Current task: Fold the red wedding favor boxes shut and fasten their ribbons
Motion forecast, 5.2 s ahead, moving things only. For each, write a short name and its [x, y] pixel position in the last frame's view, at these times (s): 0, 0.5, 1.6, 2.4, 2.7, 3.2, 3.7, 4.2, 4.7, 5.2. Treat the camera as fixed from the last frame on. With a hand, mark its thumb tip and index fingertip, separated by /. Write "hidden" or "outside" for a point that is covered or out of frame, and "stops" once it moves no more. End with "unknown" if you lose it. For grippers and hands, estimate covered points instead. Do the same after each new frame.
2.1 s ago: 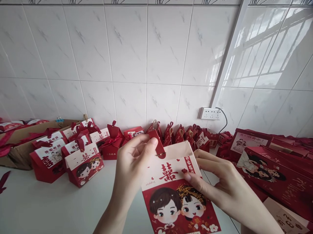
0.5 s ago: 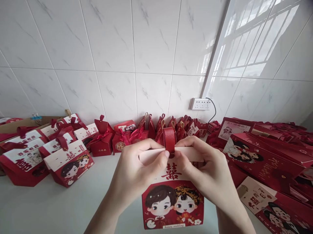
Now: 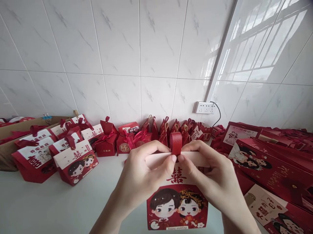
red favor box with cartoon couple faces and cream top: [177, 194] [177, 195] [168, 129] [206, 137] [185, 122] [188, 126] [210, 141] [185, 141] [172, 123] [193, 140]
left hand: [175, 156]/[169, 165] [174, 158]/[169, 167] [176, 147]/[153, 120] [176, 155]/[164, 127] [166, 135]/[171, 129] [163, 130]/[178, 129] [179, 156]/[176, 130] [190, 158]/[151, 133] [161, 133]/[143, 119] [165, 132]/[177, 132]
right hand: [178, 158]/[179, 162] [179, 156]/[180, 162] [176, 135]/[165, 131] [211, 134]/[204, 128] [210, 132]/[202, 125] [212, 133]/[206, 132] [209, 122]/[193, 126] [177, 136]/[172, 141] [191, 127]/[179, 127] [206, 131]/[199, 149]

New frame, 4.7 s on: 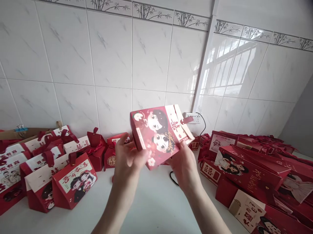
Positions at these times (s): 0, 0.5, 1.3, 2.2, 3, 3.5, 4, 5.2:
red favor box with cartoon couple faces and cream top: [160, 135] [180, 150] [155, 138] [196, 154] [166, 139] [180, 139] [179, 151] [170, 140]
left hand: [150, 145]/[134, 131] [154, 143]/[166, 143] [139, 139]/[149, 133] [167, 167]/[163, 143] [150, 141]/[165, 138] [183, 170]/[179, 152] [171, 164]/[166, 147] [155, 141]/[170, 138]
right hand: [178, 138]/[167, 138] [189, 142]/[186, 159] [154, 225]/[142, 224] [193, 132]/[176, 135] [190, 144]/[180, 137] [200, 140]/[193, 135] [198, 141]/[194, 138] [188, 154]/[181, 136]

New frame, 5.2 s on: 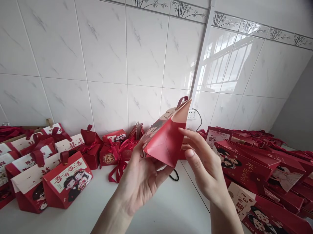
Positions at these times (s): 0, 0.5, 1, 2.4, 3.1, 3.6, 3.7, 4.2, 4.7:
red favor box with cartoon couple faces and cream top: [166, 136] [162, 133] [162, 132] [168, 149] [187, 149] [184, 149] [169, 134] [161, 133] [161, 132]
left hand: [150, 138]/[166, 135] [145, 136]/[164, 130] [145, 137]/[164, 131] [170, 170]/[125, 140] [174, 169]/[149, 143] [172, 170]/[147, 142] [169, 163]/[147, 138] [147, 138]/[167, 140] [146, 139]/[164, 138]
right hand: [184, 150]/[177, 132] [171, 166]/[164, 166] [172, 165]/[165, 166] [164, 143]/[151, 149] [187, 133]/[176, 131] [190, 133]/[175, 132] [195, 132]/[180, 131] [197, 155]/[177, 134] [176, 164]/[167, 146]

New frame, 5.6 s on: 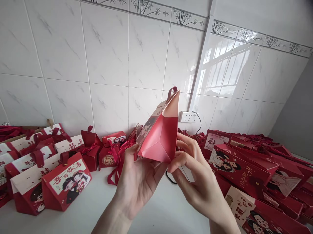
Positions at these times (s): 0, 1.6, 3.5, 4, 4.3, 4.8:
left hand: [145, 142]/[161, 136] outside outside unknown

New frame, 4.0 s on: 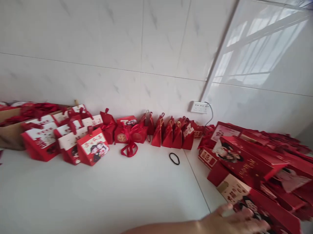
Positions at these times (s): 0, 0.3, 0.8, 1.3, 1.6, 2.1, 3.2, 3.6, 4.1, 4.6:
red favor box with bride and groom and a window: [42, 142] [42, 142] [42, 142] [43, 145] [48, 146] [47, 136] [154, 165] [148, 170] [155, 164] [158, 164]

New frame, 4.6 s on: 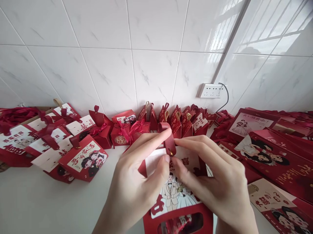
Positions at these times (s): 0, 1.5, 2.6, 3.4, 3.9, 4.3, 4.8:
left hand: [164, 154]/[172, 129] [166, 155]/[172, 129] [166, 159]/[177, 137] [166, 157]/[173, 135] [172, 153]/[165, 158] [171, 155]/[166, 165] [169, 156]/[168, 166]
right hand: [175, 158]/[174, 147] [181, 155]/[174, 148] [176, 160]/[176, 165] [174, 155]/[175, 161] [177, 152]/[176, 157] [177, 155]/[176, 161] [178, 159]/[177, 161]

